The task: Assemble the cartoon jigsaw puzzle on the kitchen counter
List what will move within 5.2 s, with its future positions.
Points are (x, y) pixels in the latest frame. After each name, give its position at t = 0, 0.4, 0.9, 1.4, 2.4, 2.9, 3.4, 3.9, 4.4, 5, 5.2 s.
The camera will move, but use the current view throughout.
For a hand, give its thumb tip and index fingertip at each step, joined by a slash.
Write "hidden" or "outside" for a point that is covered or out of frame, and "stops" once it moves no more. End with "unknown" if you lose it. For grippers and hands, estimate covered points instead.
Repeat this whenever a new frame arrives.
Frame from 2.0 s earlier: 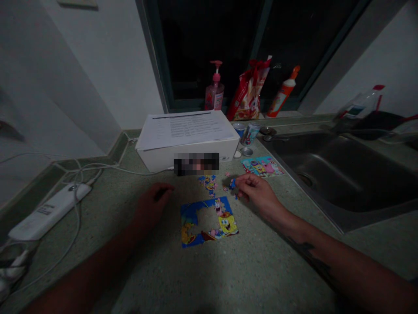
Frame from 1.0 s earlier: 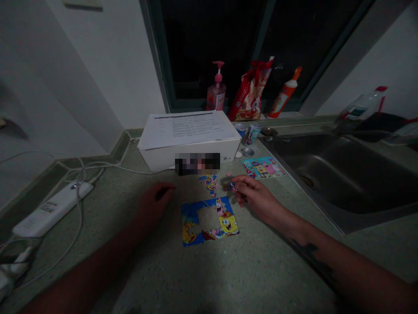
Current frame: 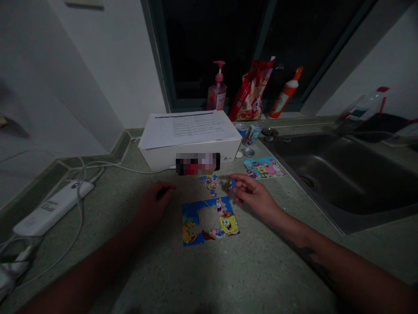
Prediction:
blue patterned jigsaw piece: (233, 185) (233, 185) (232, 185) (232, 186) (233, 187) (230, 189) (226, 205) stops
right hand: (229, 191)/(228, 179) (229, 190)/(226, 179) (229, 191)/(226, 180) (228, 192)/(224, 181) (230, 194)/(227, 182) (228, 196)/(224, 185) (223, 218)/(219, 204) (224, 216)/(218, 205) (225, 213)/(221, 207) (227, 210)/(220, 205) (228, 209)/(220, 205)

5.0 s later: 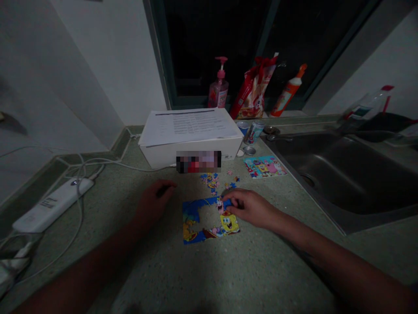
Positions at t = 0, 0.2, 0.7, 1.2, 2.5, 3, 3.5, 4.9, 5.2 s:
blue patterned jigsaw piece: (227, 203) (227, 203) (228, 203) (228, 204) (238, 196) stops
right hand: (228, 208)/(221, 203) (228, 208)/(221, 203) (228, 207)/(223, 206) (227, 207)/(224, 211) (239, 177)/(238, 178) (238, 177)/(238, 178) (238, 178)/(237, 179) (236, 182)/(234, 183) (236, 182)/(235, 182)

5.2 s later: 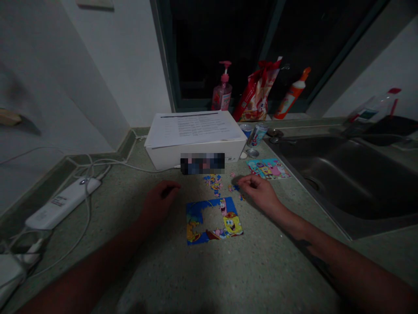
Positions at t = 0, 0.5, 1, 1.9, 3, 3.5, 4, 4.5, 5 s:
right hand: (239, 184)/(238, 185) (240, 183)/(238, 184) (241, 183)/(237, 183) (239, 184)/(236, 185) (239, 185)/(235, 185) (239, 185)/(234, 183) (239, 183)/(234, 176) (239, 178)/(231, 170) (236, 178)/(229, 170)

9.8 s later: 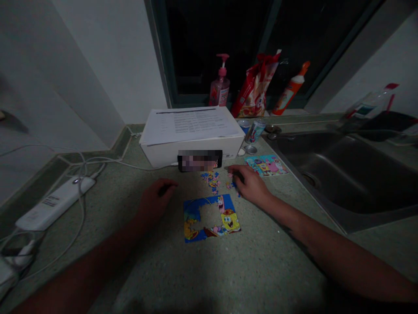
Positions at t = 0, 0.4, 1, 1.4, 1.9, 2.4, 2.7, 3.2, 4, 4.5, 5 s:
right hand: (236, 176)/(226, 169) (236, 177)/(227, 169) (236, 177)/(227, 169) (236, 177)/(226, 169) (230, 180)/(222, 179) (223, 185)/(216, 182) (223, 186)/(217, 183) (223, 185)/(218, 183) stops

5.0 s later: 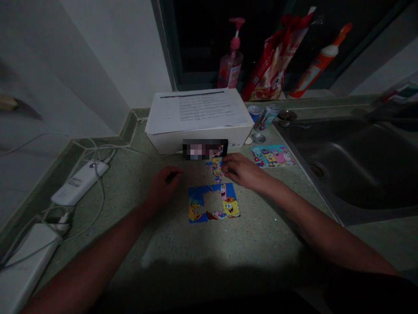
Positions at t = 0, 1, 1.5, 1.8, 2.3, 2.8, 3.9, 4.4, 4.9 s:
pink and multicolored jigsaw piece: (223, 170) (226, 180) (223, 185) (217, 194) (213, 200) (213, 202) (216, 203) (215, 203) (215, 208)
left hand: (179, 175)/(181, 173) (183, 180)/(187, 177) (200, 194)/(204, 193) (206, 198)/(208, 195) (207, 202)/(210, 201) (207, 201)/(210, 202) (210, 207)/(212, 204) stops
right hand: (224, 172)/(222, 174) (229, 181)/(227, 179) (225, 187)/(224, 186) (220, 196)/(221, 195) (217, 201)/(219, 201) (213, 203)/(215, 203) (216, 203)/(216, 201) (219, 202)/(218, 204) (216, 212)/(219, 213)

